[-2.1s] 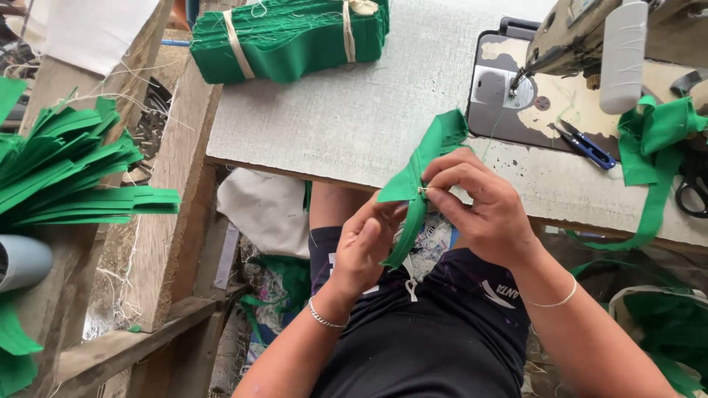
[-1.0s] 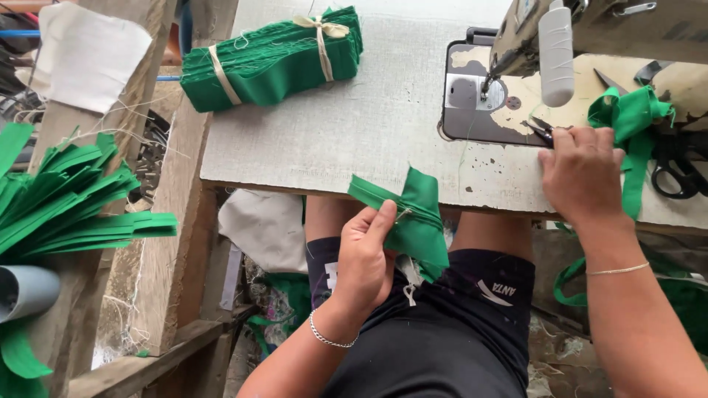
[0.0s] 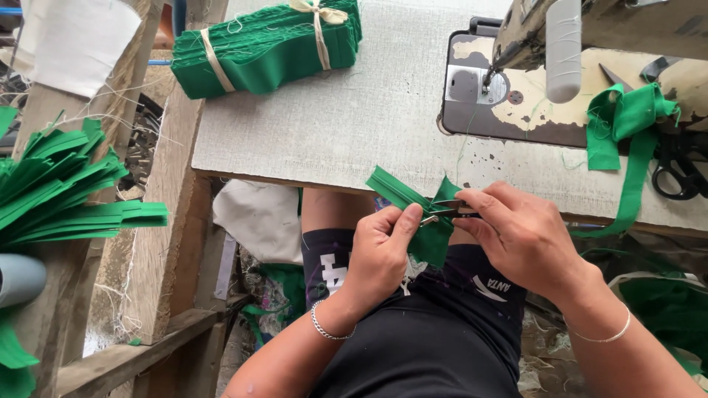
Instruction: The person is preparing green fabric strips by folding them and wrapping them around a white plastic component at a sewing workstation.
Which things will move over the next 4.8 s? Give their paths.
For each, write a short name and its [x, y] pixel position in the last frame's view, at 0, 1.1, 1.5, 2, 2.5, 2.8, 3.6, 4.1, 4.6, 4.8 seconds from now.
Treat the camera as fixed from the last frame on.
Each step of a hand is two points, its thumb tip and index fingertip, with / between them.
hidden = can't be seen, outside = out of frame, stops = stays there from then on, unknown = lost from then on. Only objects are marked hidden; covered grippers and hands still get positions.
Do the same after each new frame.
green fabric panel with zipper and metal slider: [425, 221] [425, 212] [420, 209] [415, 212] [420, 214] [415, 219] [396, 158] [396, 154] [397, 148] [398, 142]
blue thread snips: [459, 208] [463, 235] [452, 236] [449, 234] [446, 233] [500, 211] [532, 112] [544, 118] stops
left hand: [417, 208]/[394, 244] [410, 214]/[413, 238] [402, 210]/[389, 247] [401, 220]/[388, 257] [409, 225]/[396, 262] [391, 213]/[407, 217] [381, 116]/[384, 128] [387, 88]/[370, 89] [400, 72]/[375, 74] [406, 64]/[387, 76]
right hand: [460, 218]/[462, 195] [438, 223]/[439, 225] [445, 250]/[446, 224] [441, 250]/[444, 224] [440, 247]/[442, 225] [465, 222]/[481, 202] [523, 122]/[544, 107] [395, 106]/[396, 105] [407, 93]/[398, 93] [402, 102]/[401, 108]

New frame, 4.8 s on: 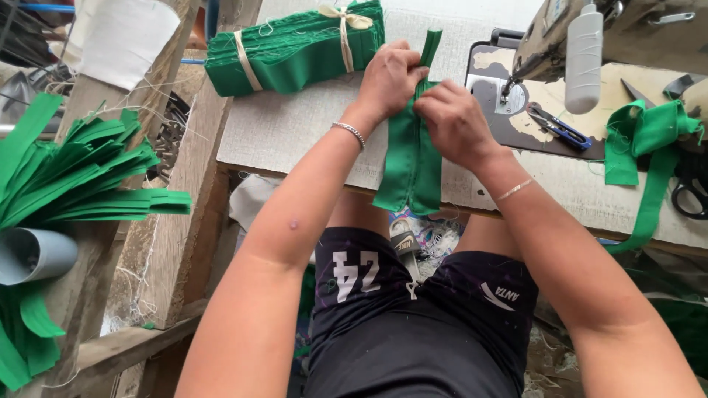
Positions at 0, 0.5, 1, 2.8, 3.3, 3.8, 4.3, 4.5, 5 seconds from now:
green fabric panel with zipper and metal slider: [414, 144] [422, 135] [428, 135] [244, 329] [263, 300] [227, 317] stops
left hand: [426, 69]/[406, 80] [411, 90]/[415, 68] [427, 183]/[431, 134] [234, 330]/[240, 330] [274, 284]/[275, 296] [346, 250]/[355, 256] [338, 229]/[332, 250] [262, 207]/[257, 189] [9, 305]/[44, 302]
right hand: [420, 105]/[418, 111] [452, 116]/[443, 96] [430, 174]/[434, 138] unknown

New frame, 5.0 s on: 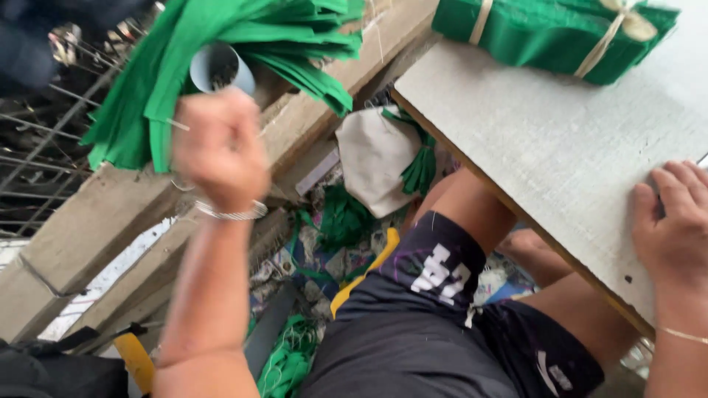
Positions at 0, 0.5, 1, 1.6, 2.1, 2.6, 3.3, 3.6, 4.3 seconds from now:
narrow green zipper tape: hidden hidden [196, 64] [499, 291] [536, 280] [544, 323] [639, 257] [611, 261] [616, 258]
left hand: [235, 99]/[249, 113] [186, 38]/[182, 29] [212, 32]/[220, 57] [523, 281]/[538, 281] [572, 316]/[548, 291] [592, 338]/[586, 326] outside [680, 257]/[692, 240] [695, 252]/[685, 251]
right hand: [647, 182]/[655, 172] [651, 179]/[658, 171] [654, 187]/[669, 175] [542, 323]/[525, 318] [626, 286]/[675, 241] outside outside [679, 247]/[675, 239] [695, 261]/[680, 260]

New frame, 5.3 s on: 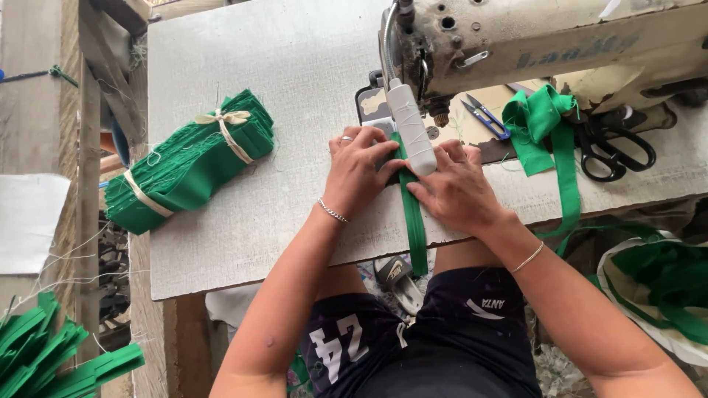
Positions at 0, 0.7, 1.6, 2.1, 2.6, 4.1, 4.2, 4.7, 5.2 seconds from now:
narrow green zipper tape: [412, 205] [414, 200] [414, 200] [414, 200] [408, 187] hidden hidden hidden hidden
wide green fabric strip: hidden hidden [164, 174] [371, 282] [424, 353] [403, 205] stops
left hand: [404, 161]/[398, 147] [284, 134]/[288, 144] [119, 160]/[136, 158] [360, 283]/[327, 258] [413, 298]/[409, 290] [398, 160]/[394, 145] [398, 159]/[393, 143] [396, 162]/[395, 152] [394, 164]/[390, 153]
right hand: [406, 186]/[421, 181] [412, 187]/[408, 163] [411, 185]/[413, 165] [392, 254]/[399, 221] [437, 381]/[416, 351] [421, 223]/[402, 197] [420, 222]/[398, 193] [424, 235]/[395, 203] [416, 243]/[398, 202]

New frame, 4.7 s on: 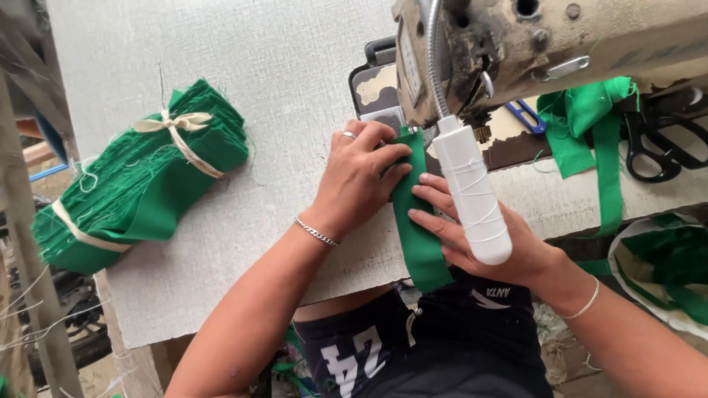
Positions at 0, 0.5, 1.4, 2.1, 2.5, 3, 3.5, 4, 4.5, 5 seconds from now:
wide green fabric strip: [416, 210] [414, 213] [414, 220] [420, 213] [418, 213] [418, 211] [419, 221] [433, 250] [435, 225] [433, 212]
left hand: [408, 164]/[407, 153] [405, 166]/[401, 154] [408, 162]/[404, 146] [408, 158]/[401, 144] [409, 156]/[401, 141] [409, 155]/[401, 138] [409, 153]/[401, 140] [393, 157]/[392, 151] [405, 147]/[403, 130] [432, 288]/[458, 258]
right hand: [442, 249]/[408, 215] [435, 260]/[412, 215] [435, 257]/[417, 210] [441, 243]/[417, 205] [443, 244]/[418, 209] [443, 246]/[417, 207] [439, 268]/[421, 209] [445, 245]/[424, 204] [449, 227]/[421, 193] [456, 269]/[444, 255]

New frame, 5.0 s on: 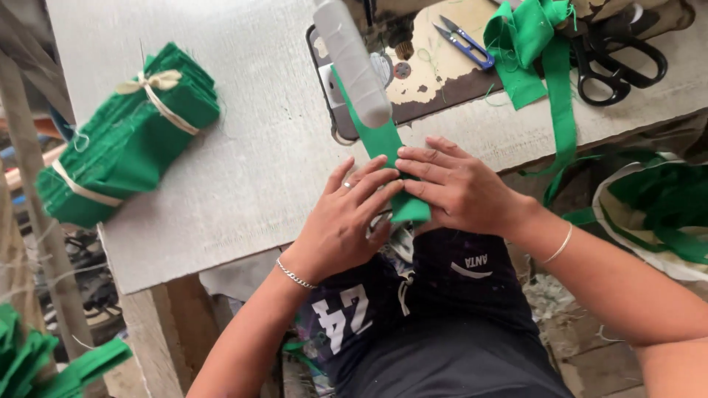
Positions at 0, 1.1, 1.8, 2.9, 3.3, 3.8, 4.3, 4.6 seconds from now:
wide green fabric strip: [383, 144] [381, 147] [379, 149] [347, 88] [372, 98] [351, 66] stops
left hand: [388, 217]/[404, 182] [416, 237]/[408, 206] [391, 209]/[397, 175] [382, 168]/[375, 131] [385, 159]/[374, 124] [388, 159]/[374, 124] [386, 154]/[377, 126] [387, 158]/[380, 135]
right hand: [411, 200]/[398, 187] [415, 239]/[405, 201] [415, 237]/[421, 202] [385, 181]/[391, 140] [597, 48]/[620, 15] unknown

